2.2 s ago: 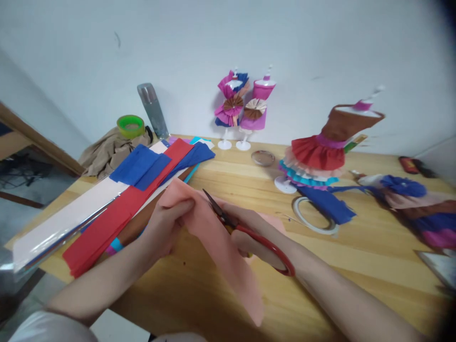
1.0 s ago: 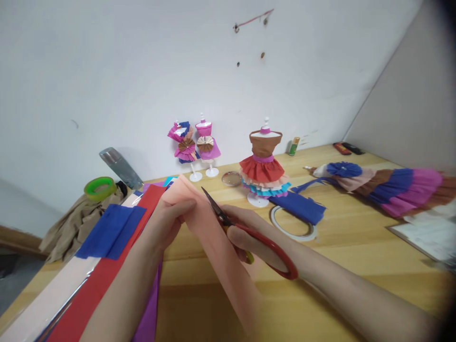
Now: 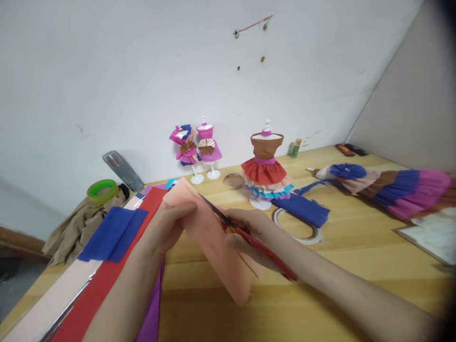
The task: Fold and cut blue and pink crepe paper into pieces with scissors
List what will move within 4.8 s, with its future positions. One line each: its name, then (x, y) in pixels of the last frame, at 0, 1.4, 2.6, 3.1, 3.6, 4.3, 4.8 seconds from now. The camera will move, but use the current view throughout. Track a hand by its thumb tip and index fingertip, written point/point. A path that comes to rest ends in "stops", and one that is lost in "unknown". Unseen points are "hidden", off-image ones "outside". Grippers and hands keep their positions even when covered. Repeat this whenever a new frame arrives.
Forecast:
pink crepe paper strip: (212, 239) (219, 248) (222, 259) (223, 258) (225, 267) (223, 268) (222, 269)
pink crepe paper sheet: (253, 269) hidden hidden hidden hidden (224, 207) (226, 205)
left hand: (200, 204)/(205, 192) (205, 211)/(208, 197) (205, 220)/(213, 211) (209, 221)/(216, 208) (209, 227)/(215, 216) (211, 231)/(217, 219) (209, 226)/(215, 218)
right hand: (213, 241)/(220, 236) (215, 236)/(232, 237) (220, 237)/(227, 239) (221, 240)/(228, 240) (215, 233)/(231, 239) (216, 233)/(228, 239) (214, 228)/(233, 234)

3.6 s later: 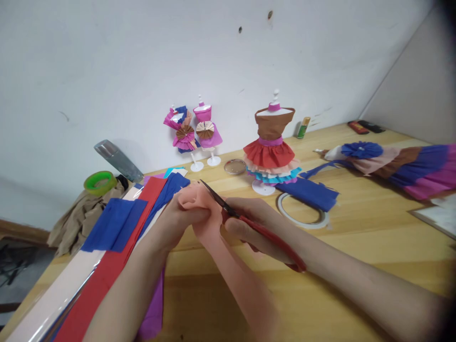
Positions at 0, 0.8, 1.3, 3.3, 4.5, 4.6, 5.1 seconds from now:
red-handled scissors: (248, 224) (246, 222) (246, 218) (247, 244) (263, 253) stops
pink crepe paper strip: (227, 256) (224, 258) (223, 259) hidden (214, 215) (219, 208) (229, 225)
pink crepe paper sheet: hidden (224, 194) (227, 192) hidden (146, 202) stops
right hand: (215, 223)/(233, 228) (216, 223)/(229, 228) (213, 218)/(234, 222) (234, 225)/(230, 215) (224, 205)/(226, 215) (228, 197)/(231, 207) (230, 191)/(236, 201)

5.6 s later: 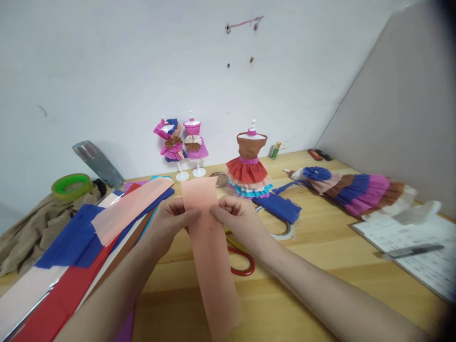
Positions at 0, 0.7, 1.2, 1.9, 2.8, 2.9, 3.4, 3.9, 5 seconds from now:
red-handled scissors: (239, 258) (228, 255) (213, 207) (221, 227) (219, 226) (219, 225) (220, 221) (234, 242) (234, 242)
pink crepe paper strip: (211, 255) (201, 255) (200, 249) (204, 251) (203, 253) (203, 253) (203, 255) (209, 269) (211, 257)
left hand: (205, 207)/(201, 216) (188, 195)/(188, 204) (186, 193)/(188, 201) (195, 200)/(197, 207) (199, 203)/(198, 210) (199, 203)/(198, 211) (191, 198)/(192, 206) (197, 202)/(199, 209) (206, 212)/(200, 219)
right hand: (209, 209)/(221, 220) (238, 250)/(215, 239) (211, 215)/(209, 198) (201, 229)/(208, 221) (204, 229)/(217, 224) (204, 229)/(216, 225) (213, 222)/(214, 219) (203, 221)/(201, 221) (210, 208)/(218, 211)

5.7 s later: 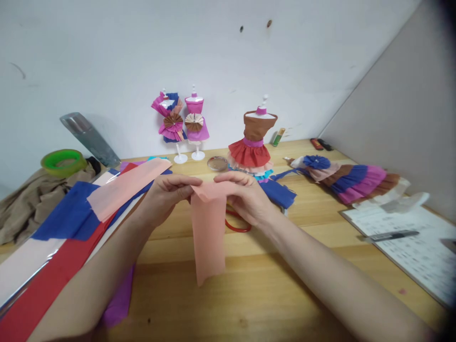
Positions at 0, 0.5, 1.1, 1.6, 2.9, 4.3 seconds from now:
pink crepe paper strip: (209, 230) (200, 227) (203, 228) (206, 214) (213, 210) (211, 200)
left hand: (198, 189)/(199, 184) (198, 179)/(197, 197) (206, 189)/(196, 202) (203, 187)/(197, 197) (196, 177)/(203, 193) (208, 192)/(204, 201)
right hand: (217, 188)/(218, 182) (220, 188)/(209, 190) (210, 188)/(227, 198) (206, 190)/(222, 198) (216, 188)/(217, 187) (213, 185)/(212, 188)

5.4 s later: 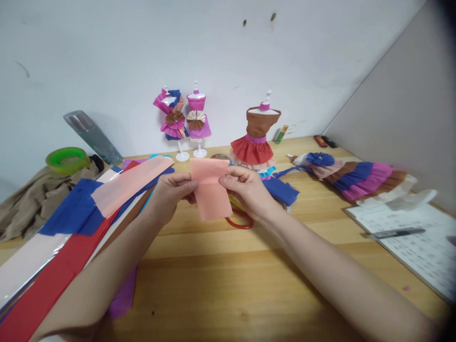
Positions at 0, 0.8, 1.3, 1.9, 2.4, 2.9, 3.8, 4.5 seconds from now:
pink crepe paper strip: (211, 190) (214, 198) (215, 190) (215, 185) (217, 187) (219, 184) (209, 193) (208, 193)
left hand: (203, 183)/(199, 189) (209, 186)/(202, 196) (213, 192)/(202, 204) (216, 196)/(202, 201) (213, 196)/(203, 202) (218, 204)/(213, 201) (216, 191)/(212, 196) (218, 197)/(211, 204)
right hand: (216, 181)/(220, 177) (229, 168)/(216, 174) (215, 184)/(217, 184) (212, 190)/(210, 184) (212, 187)/(215, 185) (213, 185)/(216, 182) (213, 190)/(226, 195) (211, 188)/(221, 194)

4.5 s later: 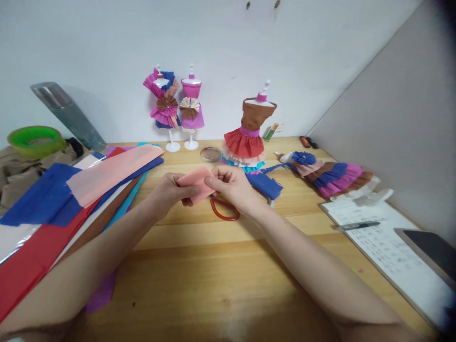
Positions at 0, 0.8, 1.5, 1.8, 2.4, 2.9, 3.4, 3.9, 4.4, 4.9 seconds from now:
red-handled scissors: (224, 208) (224, 208) (224, 208) (216, 203) (208, 182) (210, 183) (213, 182) (205, 205) (203, 207) (205, 213)
pink crepe paper strip: (197, 184) (196, 180) (195, 179) (182, 171) (167, 162) (185, 170) (182, 167) (164, 156) (169, 159) (172, 157)
left hand: (208, 188)/(199, 195) (201, 183)/(196, 189) (202, 191)/(187, 197) (193, 180)/(177, 189) (185, 168)/(179, 171) (202, 184)/(193, 191) (201, 182)/(193, 184) (189, 170)/(181, 169) (190, 172)/(183, 175) (186, 175)/(185, 171)
right hand: (201, 179)/(211, 185) (200, 185)/(214, 189) (206, 184)/(218, 191) (225, 205)/(215, 198) (190, 191)/(198, 170) (187, 190)/(202, 172) (192, 184)/(204, 168) (189, 197)/(187, 190) (182, 201)/(180, 197) (211, 215)/(199, 200)

